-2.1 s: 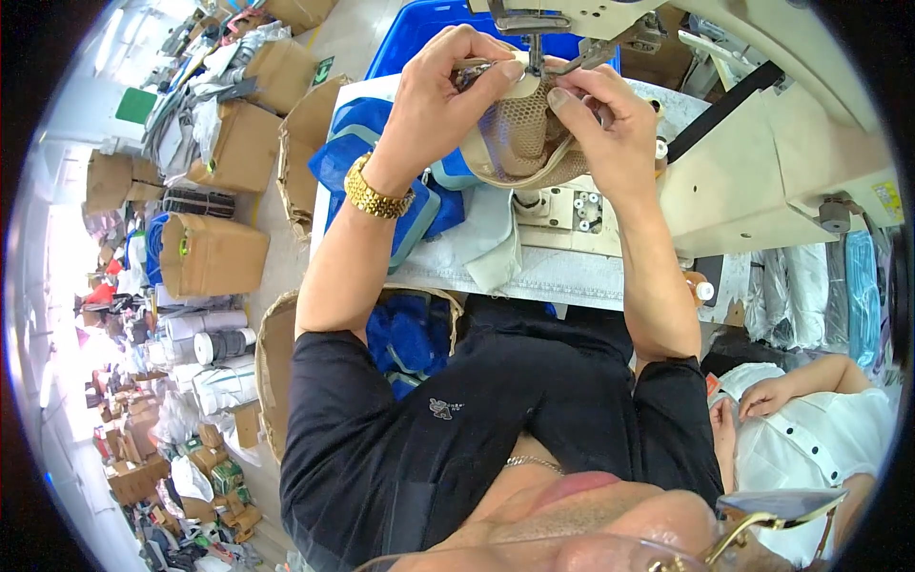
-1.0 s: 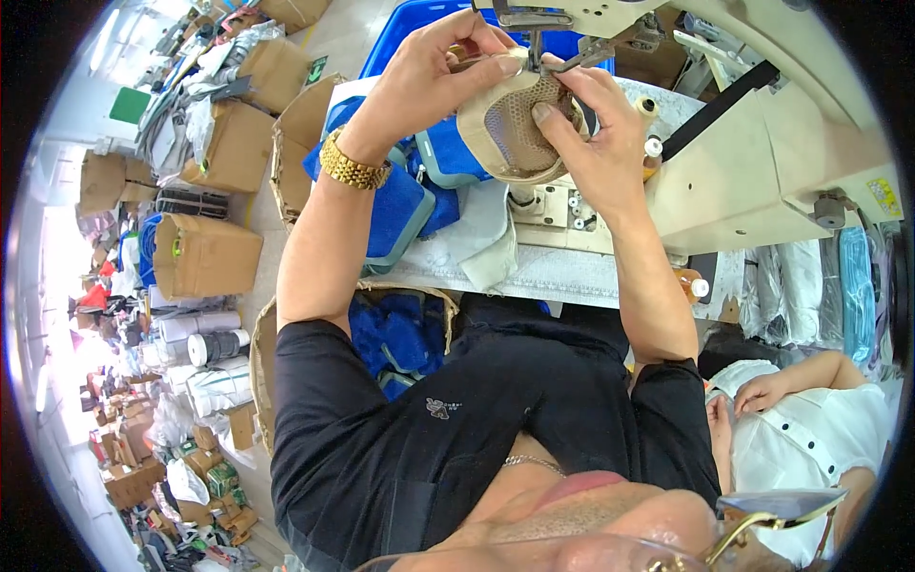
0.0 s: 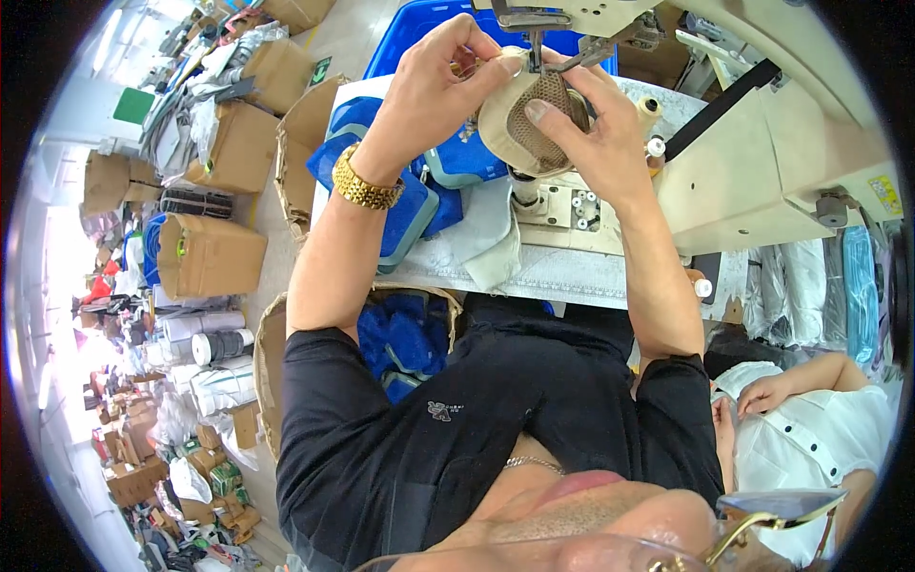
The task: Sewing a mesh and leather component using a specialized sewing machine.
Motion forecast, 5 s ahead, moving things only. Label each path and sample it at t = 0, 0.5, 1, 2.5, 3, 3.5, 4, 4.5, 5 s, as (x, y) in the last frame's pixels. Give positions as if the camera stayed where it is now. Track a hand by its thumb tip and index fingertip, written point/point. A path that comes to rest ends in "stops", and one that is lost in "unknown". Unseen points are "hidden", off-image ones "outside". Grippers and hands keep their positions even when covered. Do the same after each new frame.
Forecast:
beige mesh pouch with leather trim: (532, 119) (542, 119) (558, 124) (563, 115) (568, 112) (574, 108) (569, 106) (569, 105) (557, 103)
left hand: (515, 67)/(504, 59) (525, 69)/(509, 63) (535, 78)/(510, 73) (526, 67)/(489, 74) (529, 70)/(523, 56) (561, 48)/(546, 34) (546, 71)/(529, 42) (522, 79)/(507, 56) (513, 64)/(494, 46)
right hand: (546, 112)/(552, 76) (550, 114)/(553, 70) (550, 121)/(560, 73) (554, 99)/(544, 64) (559, 95)/(549, 74) (590, 73)/(572, 28) (581, 79)/(558, 35) (555, 89)/(534, 51) (550, 79)/(530, 47)

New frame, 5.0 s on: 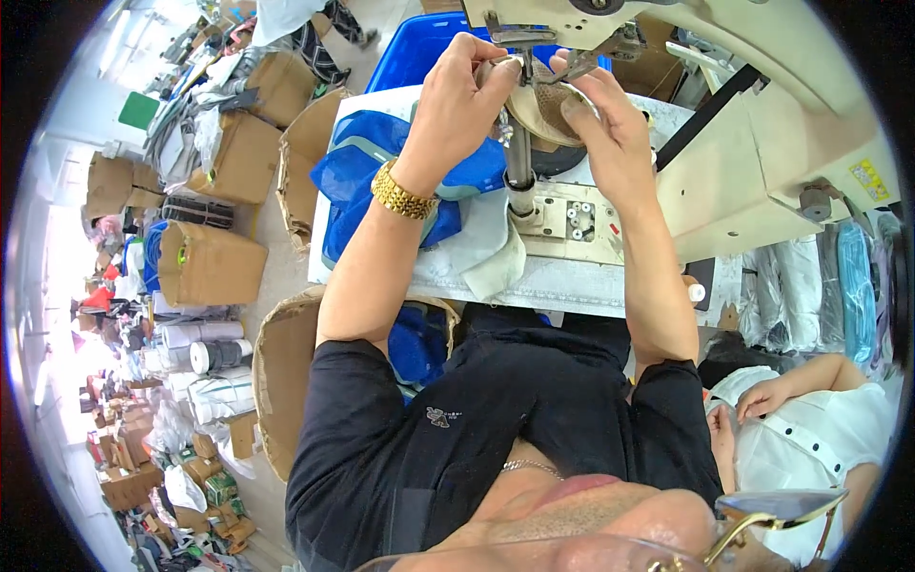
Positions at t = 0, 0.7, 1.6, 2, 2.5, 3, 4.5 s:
beige mesh pouch with leather trim: (545, 106) (384, 183) (377, 89) (458, 134) (405, 166) (383, 178) (337, 223)
blue-handled thread snips: (621, 249) (621, 249) (621, 249) (621, 249) (621, 249) (489, 292) (362, 230)
left hand: (506, 72)/(490, 58) (334, 151)/(333, 139) (404, 105)/(406, 81) (622, 241)/(615, 246) (464, 143)/(465, 157) (177, 203)/(184, 196) (326, 249)/(324, 244)
right hand: (539, 86)/(522, 59) (402, 139)/(387, 112) unknown

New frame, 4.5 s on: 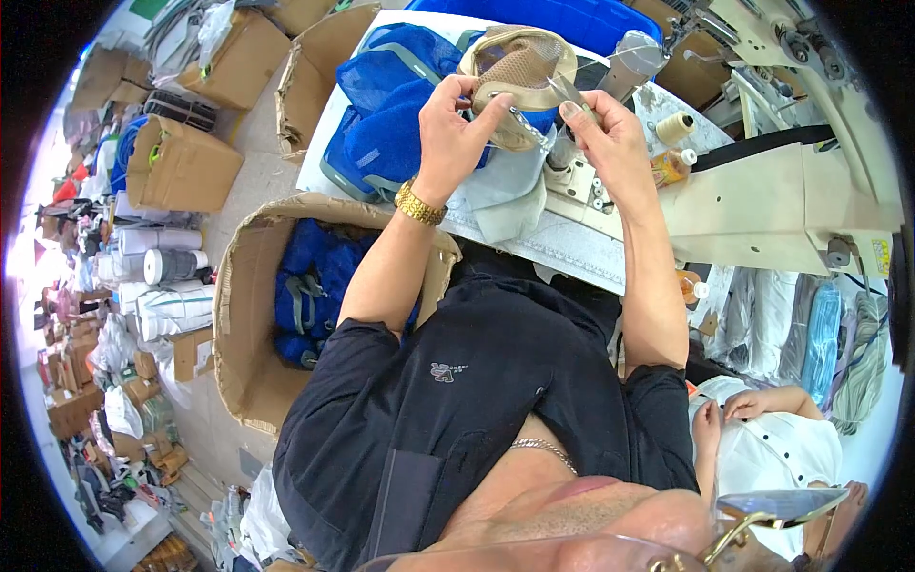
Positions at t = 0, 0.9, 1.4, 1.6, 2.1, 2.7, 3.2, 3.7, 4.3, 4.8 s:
beige mesh pouch with leather trim: (518, 77) (544, 136) (575, 248) (596, 271) (592, 280) (623, 309) (631, 298) (731, 339) (759, 399) (763, 434)
blue-handled thread snips: (570, 96) (592, 125) (632, 213) (641, 237) stops
left hand: (488, 100)/(474, 97) (530, 135)/(510, 123) (545, 243)/(532, 234) (558, 258)/(546, 247) (557, 277)/(565, 273) (616, 288)/(624, 284) (634, 292)/(639, 297) (771, 372)/(769, 380) (758, 405)/(762, 395) (766, 338)/(779, 325)
right hand: (564, 98)/(551, 106) (579, 142)/(573, 147) (576, 251)/(569, 253) (588, 272)/(581, 274) (617, 327)/(619, 328) (658, 318)/(669, 299) (652, 301)/(669, 283) (757, 386)/(774, 381) (764, 393)/(778, 390) (725, 358)/(740, 345)

